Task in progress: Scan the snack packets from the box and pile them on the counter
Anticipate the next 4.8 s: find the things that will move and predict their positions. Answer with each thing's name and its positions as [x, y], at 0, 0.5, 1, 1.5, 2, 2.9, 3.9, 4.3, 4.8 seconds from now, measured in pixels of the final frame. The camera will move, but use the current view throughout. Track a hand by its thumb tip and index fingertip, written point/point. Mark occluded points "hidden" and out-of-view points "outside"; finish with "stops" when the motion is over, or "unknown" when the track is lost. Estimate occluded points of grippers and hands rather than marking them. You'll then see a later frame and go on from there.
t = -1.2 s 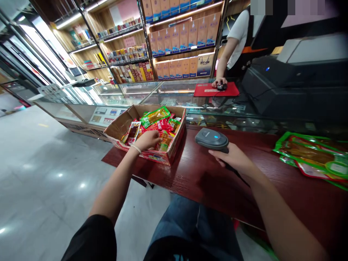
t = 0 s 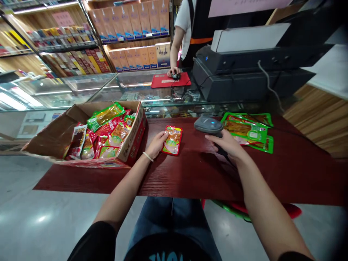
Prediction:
gray handheld barcode scanner: [210, 127] [197, 139] [202, 135] [269, 129] [330, 153] [216, 154] [168, 135] [197, 125] [198, 136]
red-edged orange snack packet: [172, 141] [172, 142] [171, 139] [200, 136] [254, 151] [249, 151] stops
red-edged orange snack packet: [119, 134] [119, 134] [119, 134] [119, 134] [119, 134] [119, 134] [101, 114] [169, 136] [168, 137]
left hand: [171, 133]/[170, 135] [172, 144]/[173, 136] [171, 140]/[168, 135] [199, 136]/[198, 135] [250, 156]/[258, 153] [146, 148]/[153, 140] [103, 123]/[100, 118] [165, 138]/[164, 134] [167, 138]/[168, 137]
right hand: [204, 136]/[209, 136] [196, 147]/[196, 137] [200, 144]/[200, 137] [259, 135]/[263, 137] [310, 158]/[314, 163] [207, 168]/[216, 170] [165, 148]/[170, 145] [193, 134]/[197, 131] [197, 144]/[197, 134]

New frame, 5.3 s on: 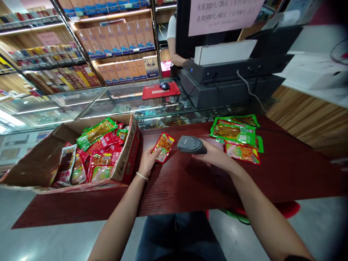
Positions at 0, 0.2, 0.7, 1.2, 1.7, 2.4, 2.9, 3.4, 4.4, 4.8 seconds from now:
gray handheld barcode scanner: [192, 146] [203, 149] [290, 157] [285, 151] [195, 130] [165, 149] [172, 143] [199, 130] [188, 143] [189, 147]
red-edged orange snack packet: [163, 148] [163, 141] [221, 142] [241, 151] stops
red-edged orange snack packet: [101, 168] [101, 168] [101, 168] [101, 168] [101, 168] [94, 166] [60, 147] [166, 148] [158, 150] [158, 149]
left hand: [163, 148]/[162, 146] [162, 147]/[162, 143] [219, 147]/[224, 141] [228, 152]/[231, 146] [134, 144]/[138, 138] [103, 163]/[100, 154] [55, 139]/[51, 137] [160, 142]/[161, 142] [161, 151]/[160, 145] [160, 150]/[160, 146]
right hand: [193, 156]/[190, 144] [204, 159]/[202, 147] [278, 165]/[282, 168] [274, 160]/[286, 170] [191, 142]/[200, 144] [163, 161]/[171, 161] [171, 154]/[180, 157] [195, 140]/[200, 140] [187, 152]/[187, 143] [189, 157]/[187, 146]

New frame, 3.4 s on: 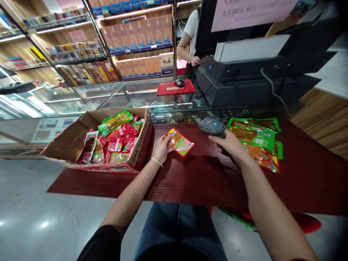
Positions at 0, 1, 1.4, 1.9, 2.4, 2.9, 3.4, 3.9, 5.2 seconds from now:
gray handheld barcode scanner: [213, 128] [200, 140] [201, 144] [216, 133] [313, 130] [303, 125] [235, 126] [185, 146] [208, 132]
red-edged orange snack packet: [179, 142] [171, 144] [170, 144] [174, 144] [238, 128] [263, 147] [257, 150] stops
red snack packet with white stripe: hidden hidden hidden hidden hidden hidden hidden [113, 145] [179, 153]
left hand: [173, 136]/[173, 137] [173, 144]/[172, 139] [171, 144]/[171, 141] [172, 140]/[170, 139] [229, 133]/[228, 129] [241, 139]/[246, 136] [192, 135]/[193, 130] [115, 142]/[115, 140] [182, 148]/[180, 147]
right hand: [208, 137]/[213, 138] [198, 148]/[199, 140] [201, 153]/[199, 143] [216, 142]/[215, 136] [296, 137]/[299, 136] [288, 131]/[289, 132] [228, 136]/[231, 137] [181, 157]/[188, 158] [203, 140]/[210, 143]

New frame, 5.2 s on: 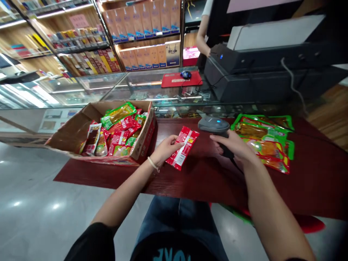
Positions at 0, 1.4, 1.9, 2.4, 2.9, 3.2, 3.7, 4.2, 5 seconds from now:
gray handheld barcode scanner: [215, 128] [204, 149] [231, 123] [321, 119] [326, 114] [273, 111] [175, 117] [140, 117] [199, 117]
red snack packet with white stripe: [182, 148] [173, 138] [177, 136] [237, 118] [266, 133] [256, 134] stops
white snack packet with dark filling: [92, 139] [92, 139] [92, 139] [92, 139] [92, 139] [92, 139] [92, 137] [98, 134] [150, 124]
left hand: [186, 144]/[184, 142] [174, 139]/[170, 137] [176, 136]/[173, 134] [234, 123]/[231, 119] [248, 129]/[253, 124] [221, 114]/[221, 105] [87, 126]/[86, 123] [102, 139]/[92, 135] [144, 121]/[144, 113]
right hand: [209, 136]/[216, 140] [207, 157]/[200, 149] [225, 133]/[228, 132] [300, 125]/[304, 124] [308, 117]/[304, 123] [255, 121]/[260, 128] [169, 128]/[179, 133] [136, 129]/[144, 129] [191, 126]/[198, 130]

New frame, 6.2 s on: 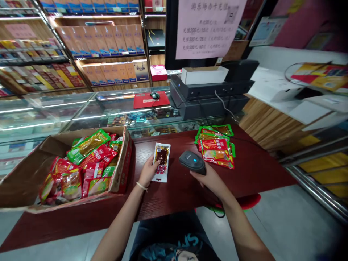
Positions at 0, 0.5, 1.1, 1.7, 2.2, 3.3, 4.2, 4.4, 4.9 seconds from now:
gray handheld barcode scanner: [193, 162] [245, 159] [242, 157] [176, 144] [150, 143] [186, 134] [180, 151] [180, 153] [203, 133]
white snack packet with dark filling: [161, 162] [201, 141] [212, 141] [220, 141] stops
red snack packet with white stripe: [93, 175] [93, 175] [93, 175] [93, 175] [93, 175] [151, 156] [150, 147] [148, 148] [157, 144]
left hand: [161, 160]/[162, 154] [205, 143]/[211, 138] [206, 142]/[211, 139] [117, 148]/[119, 143] [87, 162]/[86, 161] [136, 148]/[138, 148] [154, 150]/[152, 148] [152, 149]/[149, 148] [158, 149]/[153, 147]
right hand: [191, 172]/[192, 163] [236, 164]/[240, 170] [233, 163]/[237, 169] [171, 154]/[178, 155] [144, 153]/[152, 153] [182, 142]/[186, 140] [181, 160]/[178, 148] [182, 162]/[177, 151] [199, 140]/[201, 136]

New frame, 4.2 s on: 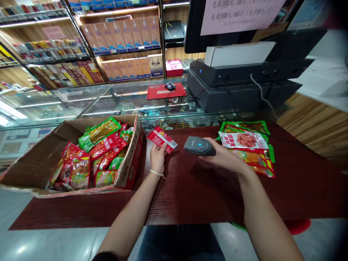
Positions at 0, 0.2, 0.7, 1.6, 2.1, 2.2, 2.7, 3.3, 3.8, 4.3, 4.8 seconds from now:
gray handheld barcode scanner: [200, 147] [199, 150] [234, 125] [322, 129] [262, 125] [240, 129] [175, 150] [173, 150] [200, 104] [196, 108] [208, 113]
red snack packet with white stripe: [163, 140] [161, 140] [171, 137] [260, 137] [247, 150] [247, 150] [247, 150] [247, 150] [247, 150] [247, 150] hidden
red snack packet with white stripe: [104, 146] [104, 146] [104, 146] [104, 146] [104, 146] [104, 146] [108, 145] [109, 144] [99, 134] [118, 116] [158, 124]
left hand: [167, 143]/[165, 142] [165, 142]/[162, 142] [172, 143]/[166, 141] [248, 143]/[254, 136] [206, 152]/[213, 146] [179, 151]/[185, 143] [101, 152]/[102, 143] [102, 152]/[105, 147] [92, 140]/[96, 135] [129, 128]/[119, 115] [164, 127]/[159, 128]
right hand: [201, 157]/[198, 143] [202, 161]/[195, 147] [228, 135]/[229, 130] [303, 131]/[305, 132] [246, 134]/[247, 139] [225, 140]/[228, 145] [169, 164]/[178, 165] [167, 163]/[176, 160] [186, 122]/[198, 125] [189, 123]/[196, 123] [207, 127]/[205, 117]

